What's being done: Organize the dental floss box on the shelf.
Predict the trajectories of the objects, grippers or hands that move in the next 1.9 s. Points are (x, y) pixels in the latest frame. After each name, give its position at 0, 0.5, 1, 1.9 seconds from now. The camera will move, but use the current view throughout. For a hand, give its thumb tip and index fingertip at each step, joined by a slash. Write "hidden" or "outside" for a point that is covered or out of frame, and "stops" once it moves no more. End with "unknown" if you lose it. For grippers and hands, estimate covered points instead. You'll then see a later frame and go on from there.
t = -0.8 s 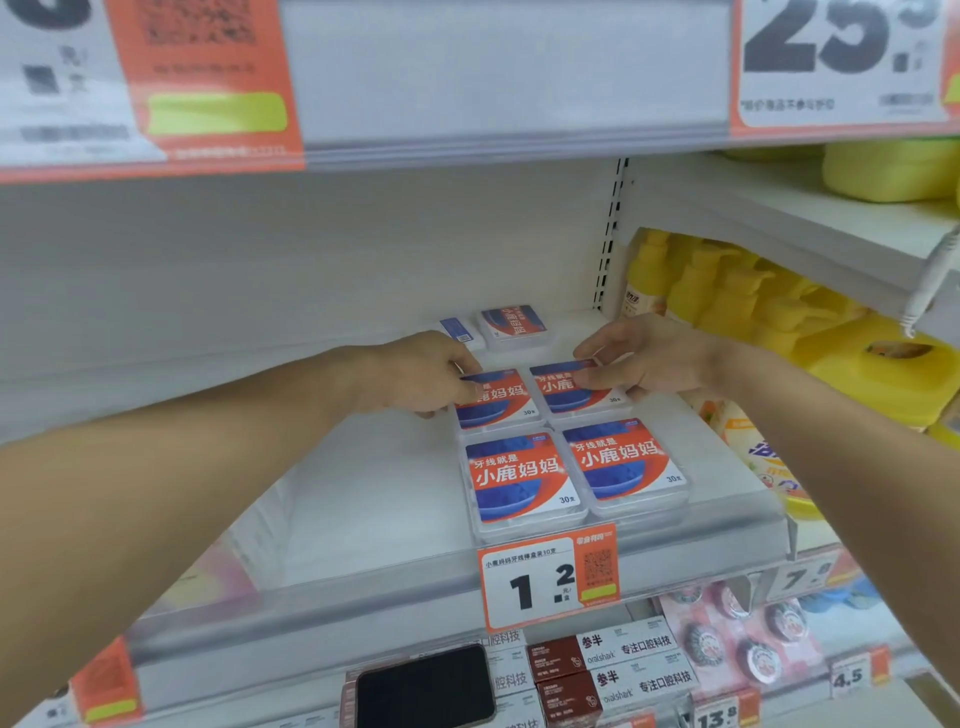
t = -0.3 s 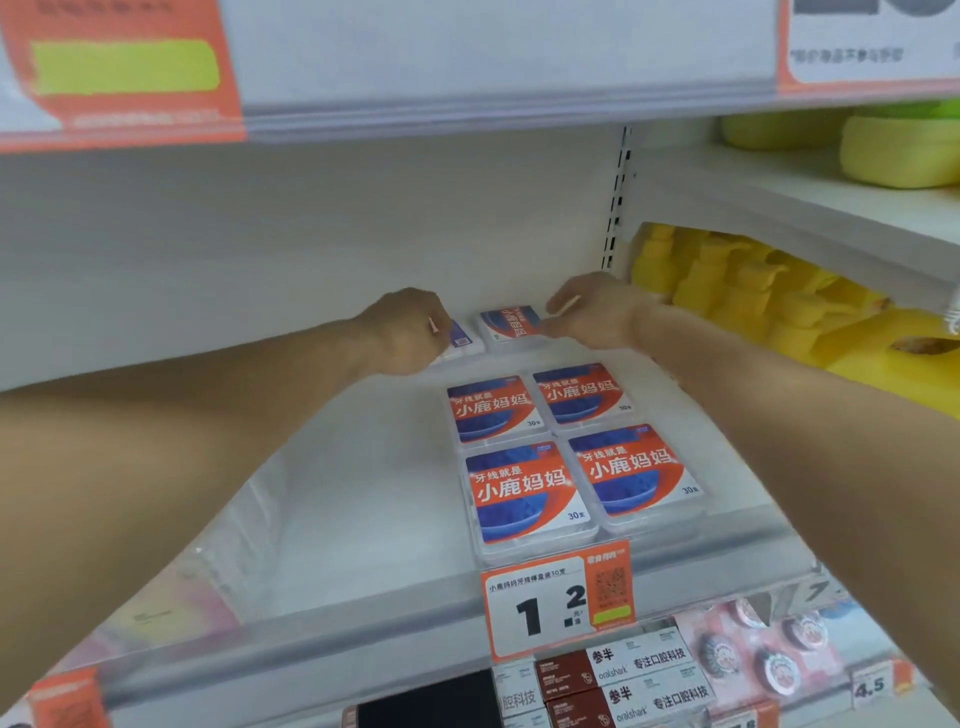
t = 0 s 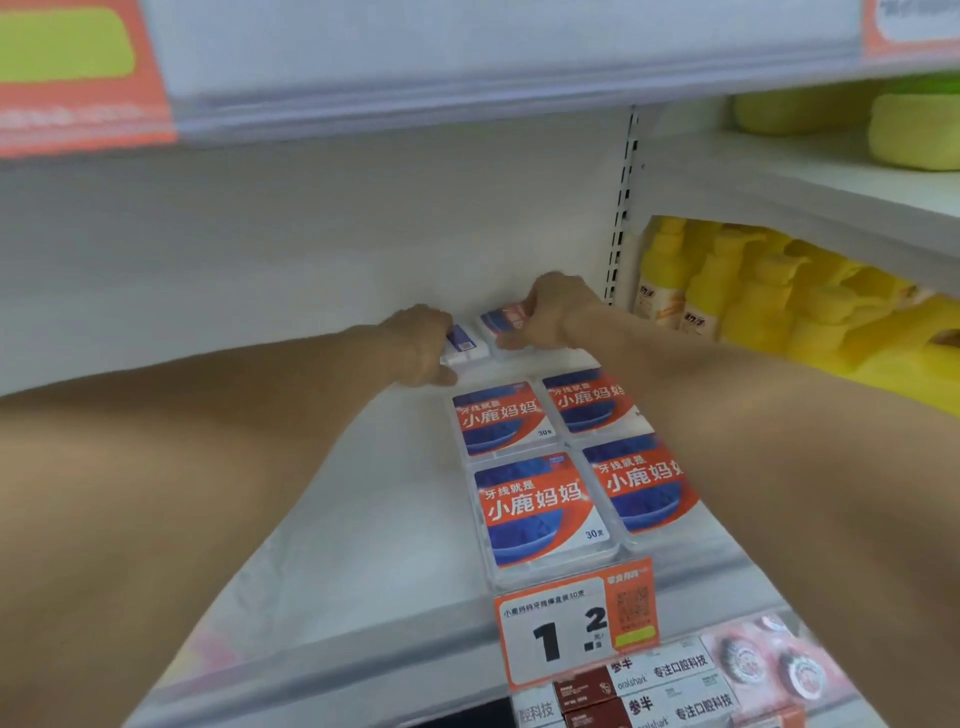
red and blue dental floss box: (462, 345) (430, 302) (522, 481) (545, 512)
red and blue dental floss box: (510, 324) (609, 292) (660, 437) (669, 476)
left hand: (457, 382)/(449, 343) (417, 282)/(436, 293) (525, 470)/(469, 387) (598, 556)/(539, 462)
right hand: (496, 338)/(529, 314) (623, 260)/(618, 233) (682, 384)/(709, 370) (662, 542)/(677, 458)

